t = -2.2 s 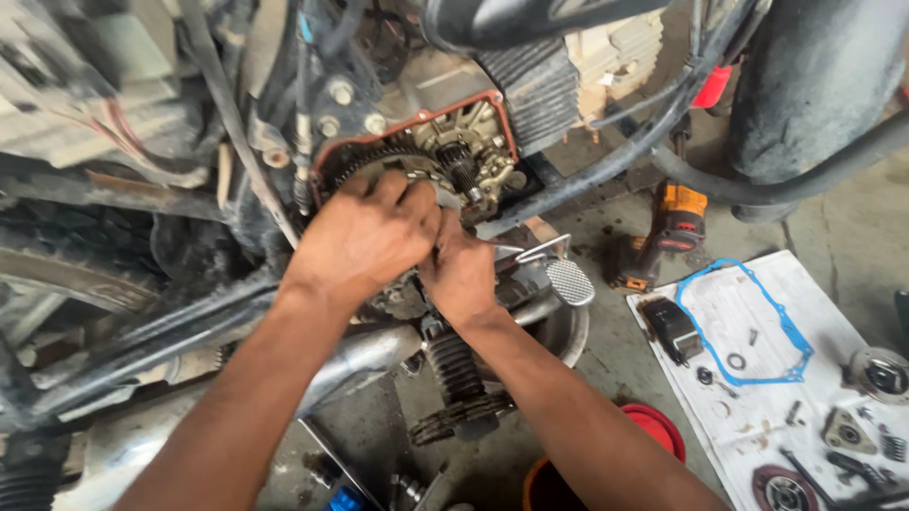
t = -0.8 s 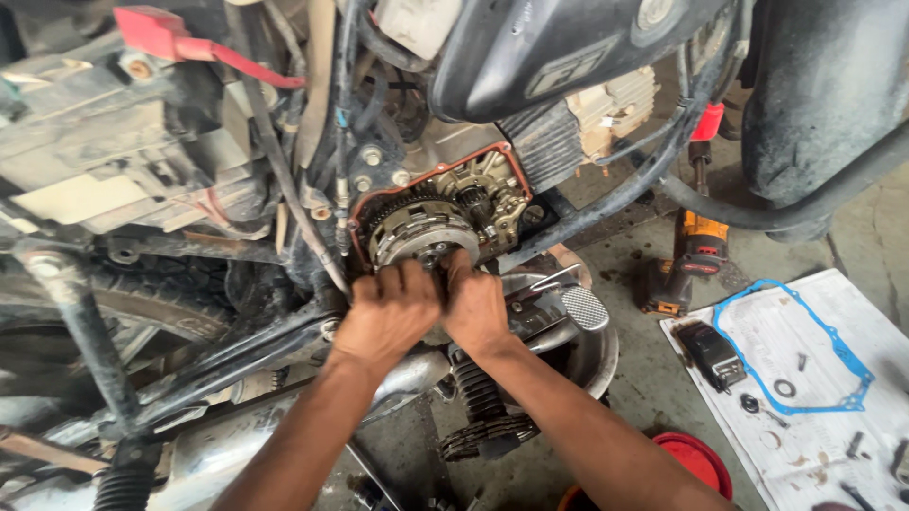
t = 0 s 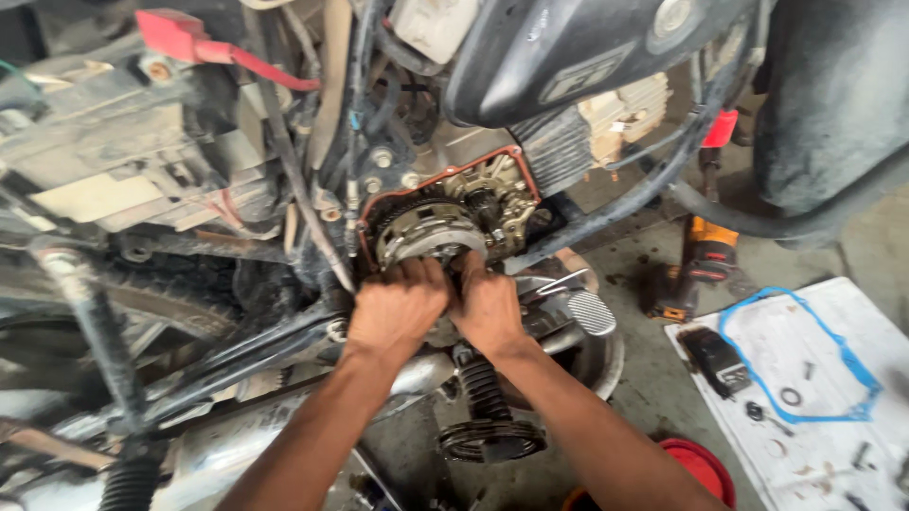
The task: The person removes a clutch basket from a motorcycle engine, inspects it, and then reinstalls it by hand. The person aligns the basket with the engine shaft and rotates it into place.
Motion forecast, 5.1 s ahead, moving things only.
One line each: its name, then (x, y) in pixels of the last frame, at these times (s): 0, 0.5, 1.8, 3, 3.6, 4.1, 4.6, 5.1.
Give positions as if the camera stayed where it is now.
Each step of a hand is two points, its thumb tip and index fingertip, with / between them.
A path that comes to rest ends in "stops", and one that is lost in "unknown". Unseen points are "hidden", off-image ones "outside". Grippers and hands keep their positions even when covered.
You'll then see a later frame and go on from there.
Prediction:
left hand: (415, 281)/(412, 282) (423, 276)/(417, 272) (424, 278)/(425, 275) (431, 277)/(430, 280) (433, 281)/(432, 280) (426, 283)/(428, 281) (425, 280)/(425, 277) (417, 280)/(425, 270)
right hand: (446, 283)/(459, 271) (451, 270)/(465, 251) (464, 243)/(463, 256) (471, 246)/(466, 250) (483, 246)/(476, 239) (475, 246)/(472, 242) stops

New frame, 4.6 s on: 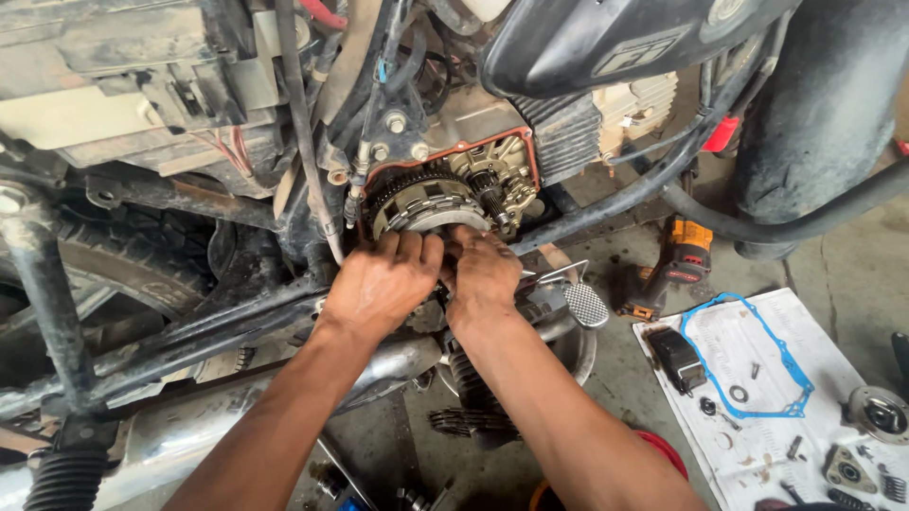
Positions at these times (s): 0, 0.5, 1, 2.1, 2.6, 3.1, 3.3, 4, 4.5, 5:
round metal clutch basket assembly: (432, 216) (429, 212) (431, 214) (429, 215) (429, 215) (430, 205) (432, 204) (437, 202) (440, 215) (441, 237)
left hand: (410, 262)/(411, 260) (401, 262)/(411, 252) (407, 260)/(411, 255) (405, 263)/(407, 261) (400, 266)/(405, 265) (404, 254)/(409, 242) (401, 255)/(408, 244) (404, 259)/(410, 247) (418, 268)/(419, 265) (421, 287)/(423, 281)
right hand: (465, 234)/(458, 231) (462, 228)/(456, 231) (460, 229)/(458, 230) (455, 230)/(452, 232) (450, 226)/(451, 236) (453, 214)/(458, 219) (454, 211)/(455, 220) (459, 211)/(465, 216) (464, 229)/(471, 229) (464, 246)/(469, 258)

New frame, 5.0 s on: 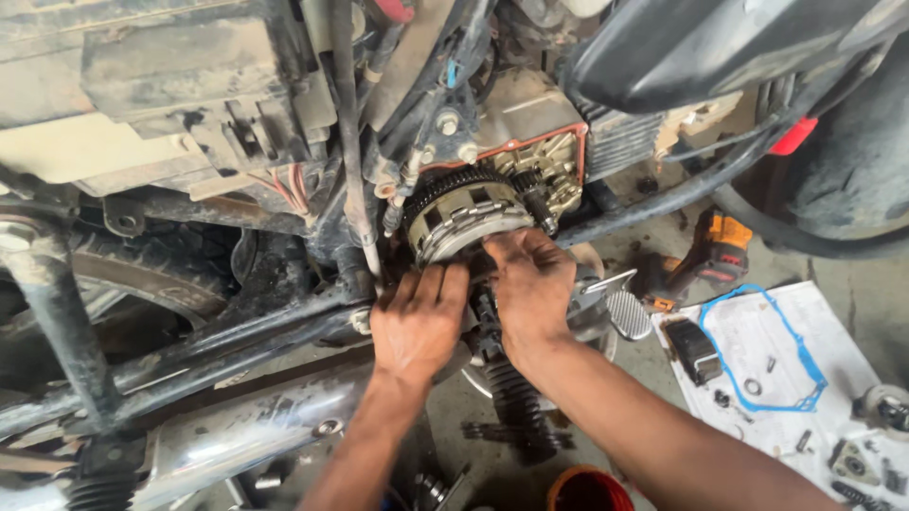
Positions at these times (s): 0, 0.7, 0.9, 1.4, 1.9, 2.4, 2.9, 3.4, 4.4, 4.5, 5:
left hand: (448, 283)/(451, 277) (446, 280)/(449, 277) (446, 281)/(450, 277) (449, 277)/(454, 269) (455, 280)/(453, 276) (455, 286)/(448, 273) (453, 283)/(447, 273) (450, 272)/(442, 273) stops
right hand: (493, 241)/(500, 254) (485, 230)/(488, 244) (486, 239)/(484, 248) (493, 232)/(504, 240) (481, 237)/(487, 231) (471, 242)/(482, 231) (464, 247)/(475, 230) (463, 250)/(470, 233) (460, 247)/(471, 232) (462, 243)/(473, 229) (471, 237)/(480, 240)

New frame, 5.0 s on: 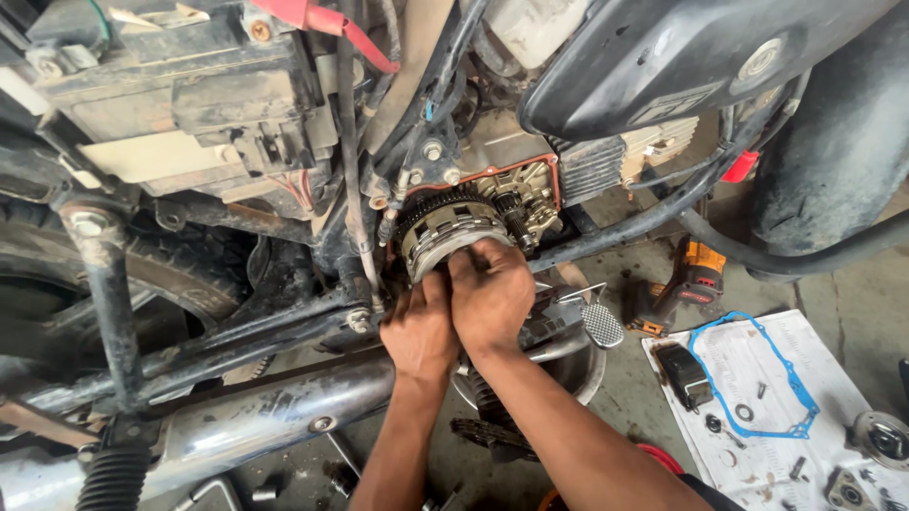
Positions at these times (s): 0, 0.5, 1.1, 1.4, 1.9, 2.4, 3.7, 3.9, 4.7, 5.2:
round metal clutch basket assembly: (456, 238) (449, 236) (450, 234) (451, 234) (454, 235) (466, 239) (476, 247) (472, 250) (457, 256) (461, 236)
left hand: (439, 292)/(435, 287) (427, 283)/(429, 285) (424, 286)/(428, 286) (423, 285)/(428, 285) (429, 282)/(434, 284) (448, 268)/(423, 236) (451, 264)/(428, 232) (447, 265)/(425, 234) (435, 266)/(412, 233) (427, 256)/(420, 235)
right hand: (463, 257)/(472, 259) (468, 254)/(467, 257) (468, 252)/(470, 263) (469, 252)/(471, 262) (479, 260)/(474, 261) (489, 255)/(486, 258) (493, 275)/(495, 265) (500, 280)/(499, 263) (471, 325)/(481, 307) (448, 266)/(476, 253)

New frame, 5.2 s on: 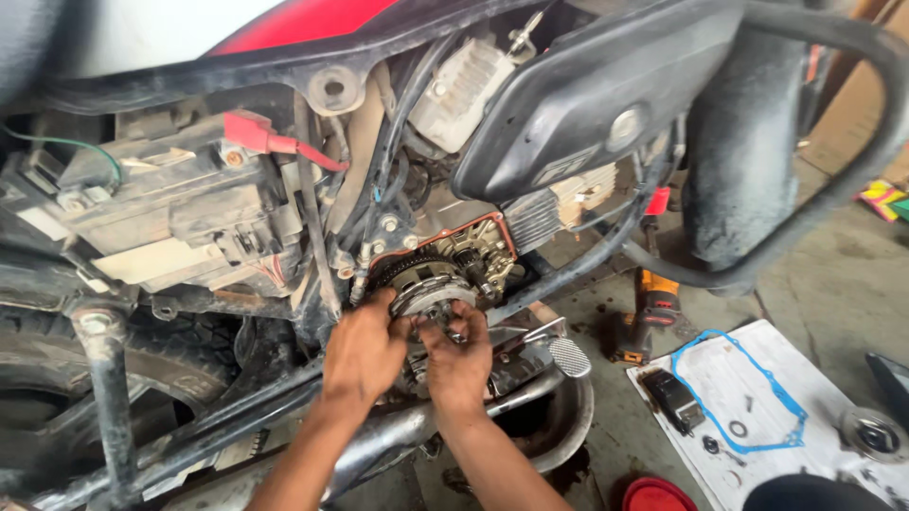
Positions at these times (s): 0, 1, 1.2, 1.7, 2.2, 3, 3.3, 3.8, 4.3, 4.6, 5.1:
left hand: (403, 318)/(395, 299) (414, 311)/(402, 295) (416, 313)/(403, 297) (419, 300)/(407, 304) (415, 282)/(402, 313) (406, 282)/(403, 304) (408, 288)/(407, 309) (399, 295)/(400, 312) (403, 276)/(404, 291) (412, 263)/(414, 277) (423, 264)/(422, 269)
right hand: (425, 325)/(451, 309) (419, 330)/(462, 296) (419, 329)/(464, 294) (419, 329)/(465, 290) (415, 333)/(459, 293) (413, 333)/(458, 296) (415, 332)/(461, 293) (417, 324)/(462, 288) (421, 317)/(461, 278) (423, 306)/(469, 274) (439, 285)/(453, 294)

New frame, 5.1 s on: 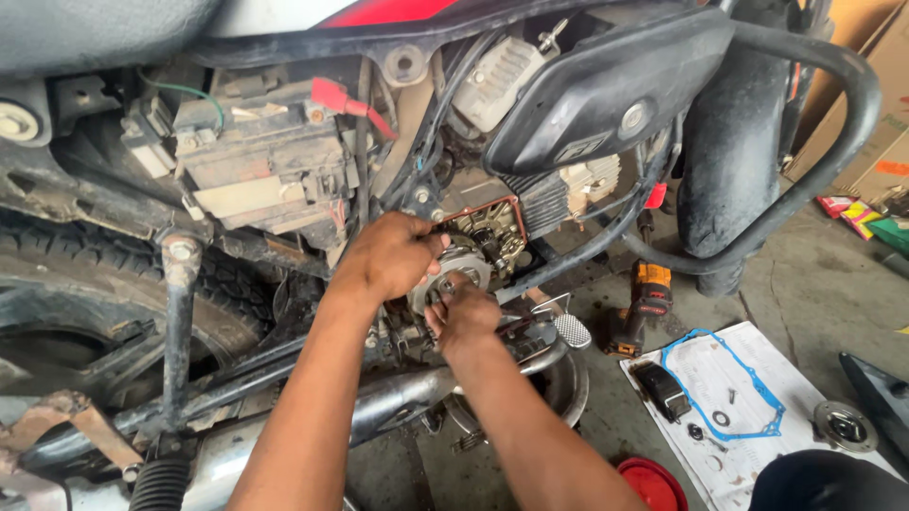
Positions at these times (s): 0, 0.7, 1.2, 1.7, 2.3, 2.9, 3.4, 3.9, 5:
round metal clutch basket assembly: (452, 275) (453, 278) (451, 269) (452, 269) (448, 272) (446, 274) (448, 273) (449, 277) (440, 292)
left hand: (444, 240)/(441, 247) (431, 256)/(419, 252) (422, 290)/(404, 281) (430, 297)/(411, 284) (428, 301)/(396, 277) (435, 299)/(397, 280) (438, 293)/(399, 272) (442, 297)/(398, 275) (410, 316)/(395, 308)
right hand: (451, 269)/(462, 279) (430, 299)/(472, 278) (426, 293)/(467, 286) (433, 290)/(458, 286) (448, 311)/(455, 286) (450, 348)/(457, 291) (442, 364)/(461, 291) (434, 371)/(457, 298) (469, 311)/(480, 323)

